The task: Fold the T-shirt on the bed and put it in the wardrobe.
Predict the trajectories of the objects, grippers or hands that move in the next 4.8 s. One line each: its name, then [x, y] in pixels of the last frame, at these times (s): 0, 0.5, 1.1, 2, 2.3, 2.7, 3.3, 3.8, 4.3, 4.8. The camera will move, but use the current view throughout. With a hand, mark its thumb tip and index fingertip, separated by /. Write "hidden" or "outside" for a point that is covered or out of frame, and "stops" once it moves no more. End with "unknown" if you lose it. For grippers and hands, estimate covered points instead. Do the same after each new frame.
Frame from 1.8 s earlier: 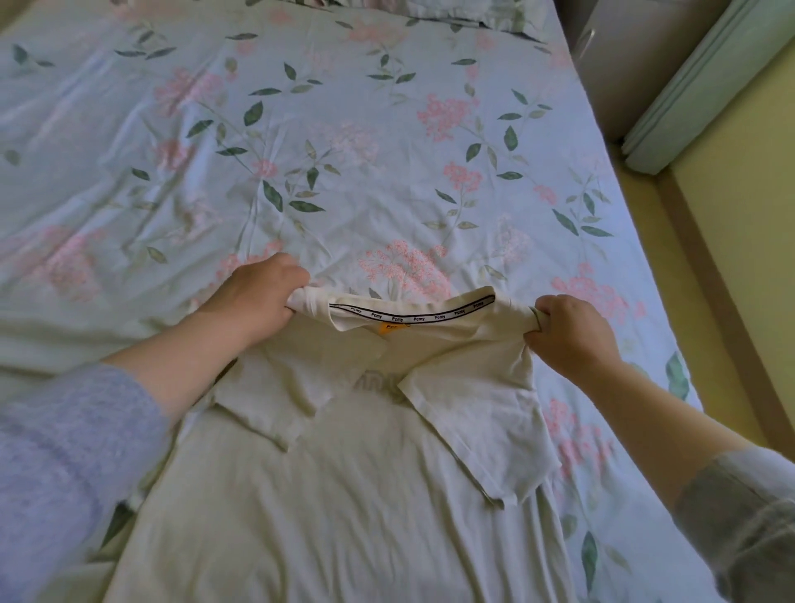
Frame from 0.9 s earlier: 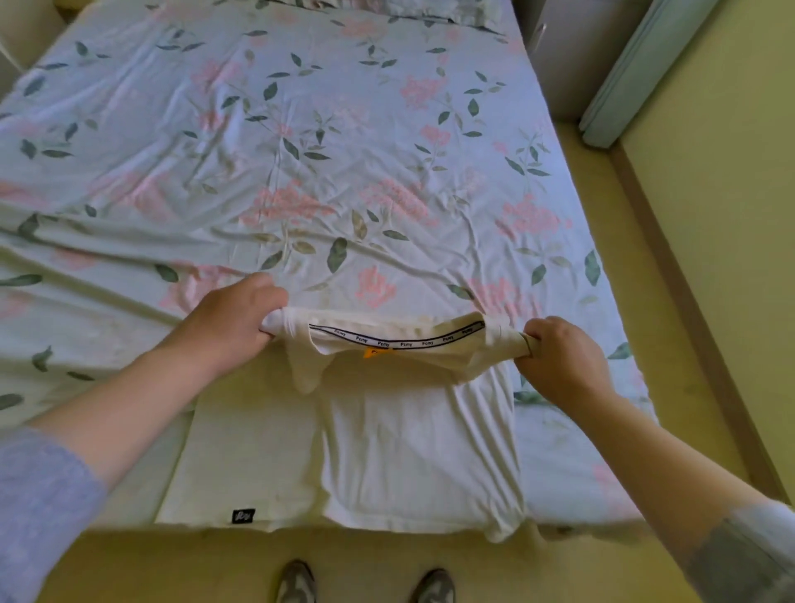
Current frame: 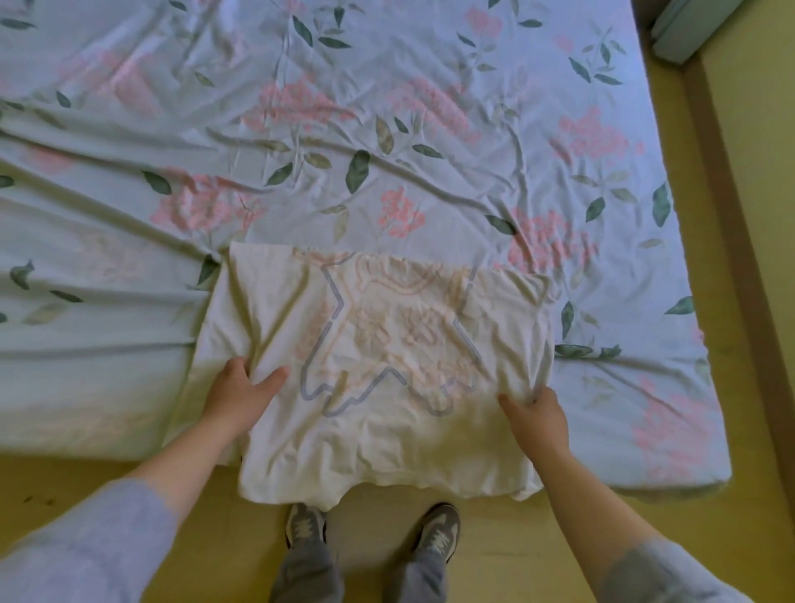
cream printed T-shirt: [385, 373] [388, 370] [383, 368] [382, 327] [379, 324] [390, 325] [391, 320] [396, 297] [395, 216] [395, 237]
left hand: [286, 367]/[248, 365] [282, 347]/[299, 353] [285, 361]/[297, 372] [267, 213]/[287, 222] [303, 267]/[297, 267] [334, 257]/[330, 284] [335, 259]/[334, 264] [349, 219]/[330, 161] [336, 95]/[330, 89] [396, 205]/[372, 185]
right hand: [501, 393]/[527, 391] [502, 369]/[489, 381] [489, 393]/[483, 392] [549, 240]/[516, 263] [499, 300]/[502, 301] [468, 314]/[472, 324] [481, 275]/[486, 267] [465, 240]/[485, 217] [508, 116]/[511, 98] [437, 198]/[459, 195]

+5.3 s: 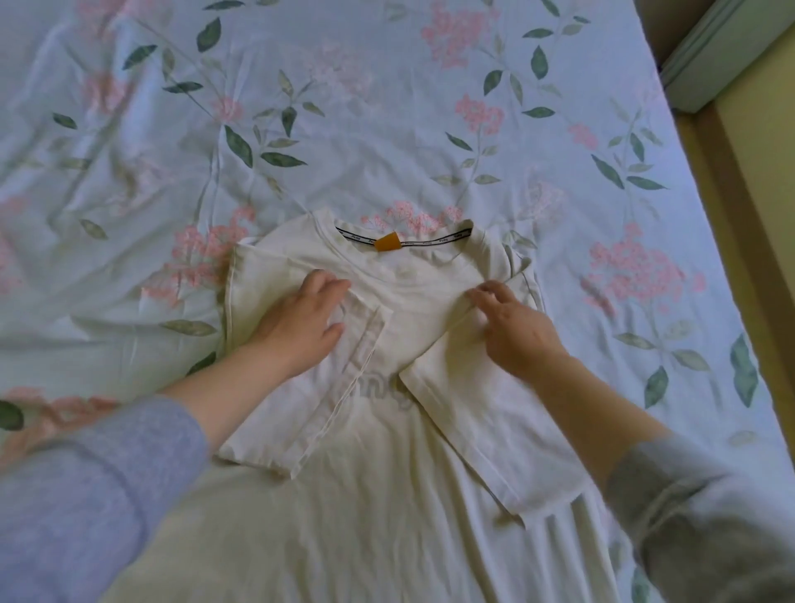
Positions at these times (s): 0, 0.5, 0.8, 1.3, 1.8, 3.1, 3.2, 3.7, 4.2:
cream printed T-shirt: [379, 448] [403, 436] [401, 443] [350, 452] [289, 448] [379, 424] [380, 428] [365, 501] outside
left hand: [343, 320]/[345, 281] [446, 320]/[435, 324] [416, 311]/[410, 306] [201, 394]/[193, 405] [177, 415]/[154, 442] [330, 305]/[302, 258] [329, 303]/[305, 282] [301, 289]/[247, 286] outside
right hand: [493, 323]/[468, 287] [547, 278]/[557, 272] [524, 287]/[523, 265] [264, 275]/[274, 256] [224, 217]/[233, 237] [486, 319]/[503, 280] [490, 317]/[505, 300] [563, 307]/[580, 310] outside

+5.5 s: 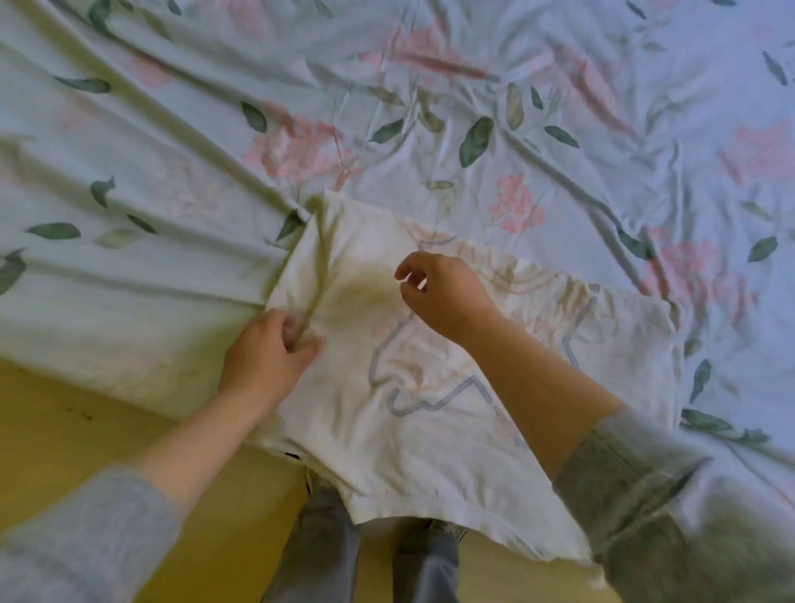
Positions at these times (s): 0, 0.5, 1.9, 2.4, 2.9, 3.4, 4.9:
cream printed T-shirt: [453, 392] [427, 353] [476, 325] [523, 398] [529, 395] [511, 385] [721, 172]
left hand: [321, 338]/[293, 327] [308, 380]/[258, 337] [315, 306]/[300, 325] [500, 475]/[485, 469] [554, 508]/[534, 486] [577, 535]/[542, 531] [565, 126]/[544, 149]
right hand: [411, 280]/[398, 274] [354, 236]/[320, 222] [530, 47]/[509, 60] [670, 256]/[659, 260] [659, 326]/[674, 305] [636, 374]/[651, 351] outside

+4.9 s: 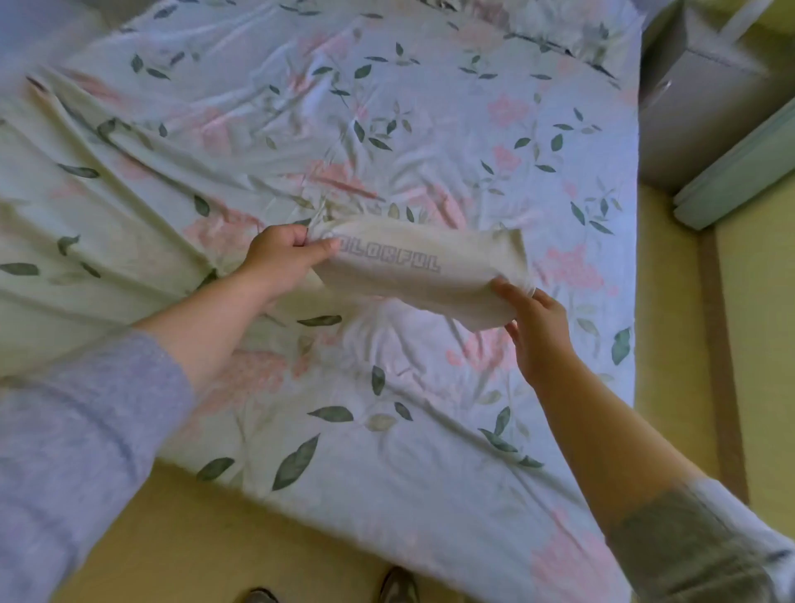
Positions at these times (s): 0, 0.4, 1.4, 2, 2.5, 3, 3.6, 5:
cream printed T-shirt: [420, 271] [372, 446] [365, 435] [399, 372] hidden hidden hidden hidden
left hand: [337, 239]/[333, 250] [303, 501]/[276, 512] [314, 413]/[303, 428] [321, 308]/[323, 316] unknown
right hand: [494, 284]/[498, 283] [433, 500]/[436, 506] [424, 414]/[437, 424] [497, 348]/[485, 366] outside unknown

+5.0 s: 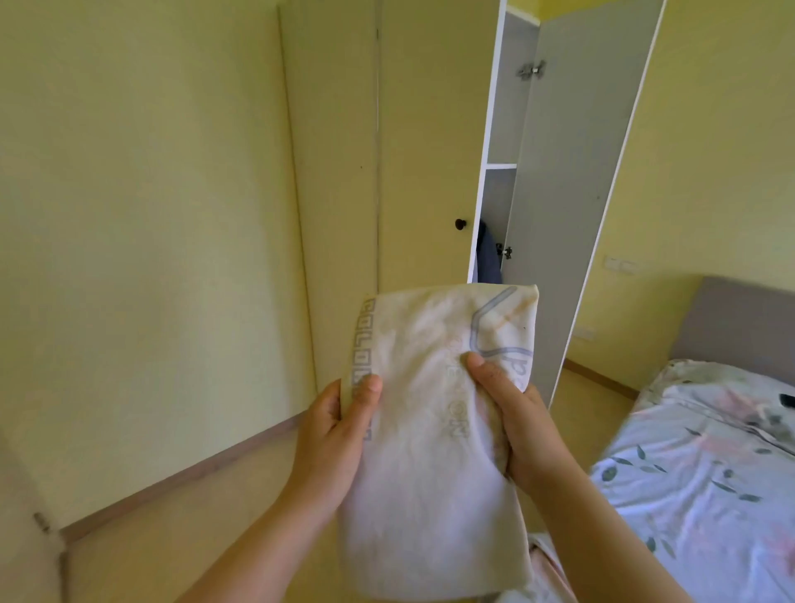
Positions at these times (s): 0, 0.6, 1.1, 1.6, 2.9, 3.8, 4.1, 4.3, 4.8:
cream printed T-shirt: [435, 441] [394, 334] [497, 327] [538, 287] [538, 232] [499, 165] [485, 144] [475, 135] [445, 125]
left hand: [373, 380]/[365, 419] [380, 300]/[366, 325] [487, 291]/[479, 315] [527, 264]/[530, 277] [515, 222]/[514, 230] [481, 147]/[486, 157] [470, 120]/[471, 129] [463, 108]/[462, 116] [438, 96]/[432, 107]
right hand: [468, 361]/[449, 360] [430, 301]/[432, 311] [536, 296]/[544, 308] [570, 261]/[576, 271] [541, 213]/[535, 218] [503, 143]/[493, 147] [492, 116]/[483, 120] [480, 105]/[472, 110] [453, 96]/[445, 103]

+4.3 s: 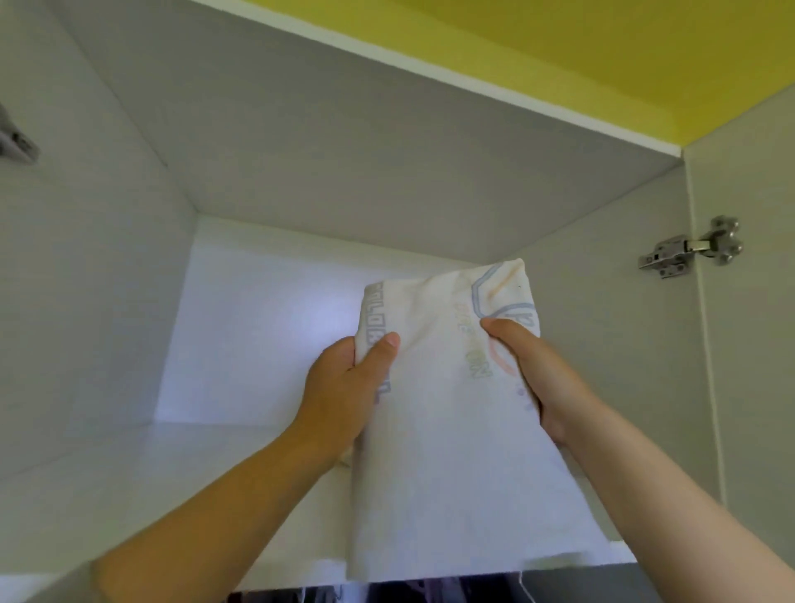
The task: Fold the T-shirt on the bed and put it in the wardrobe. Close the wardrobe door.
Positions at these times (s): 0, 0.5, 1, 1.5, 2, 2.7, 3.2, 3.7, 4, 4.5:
cream printed T-shirt: [457, 425] [425, 377] [395, 375] [396, 397] [390, 382] [394, 393] [420, 393] [406, 417] stops
left hand: [388, 332]/[392, 358] [387, 309]/[380, 333] [366, 326]/[355, 344] [385, 364]/[368, 385] [373, 362]/[376, 356] [373, 372]/[373, 383] [398, 366]/[389, 353] [333, 495]/[338, 459] [208, 597]/[224, 542] unknown
right hand: [480, 327]/[465, 340] [446, 312]/[434, 327] [415, 323]/[418, 337] [410, 362]/[415, 375] [395, 438]/[409, 353] [418, 407]/[410, 389] [452, 398]/[442, 374] [427, 509]/[417, 488] [344, 588]/[327, 545] unknown

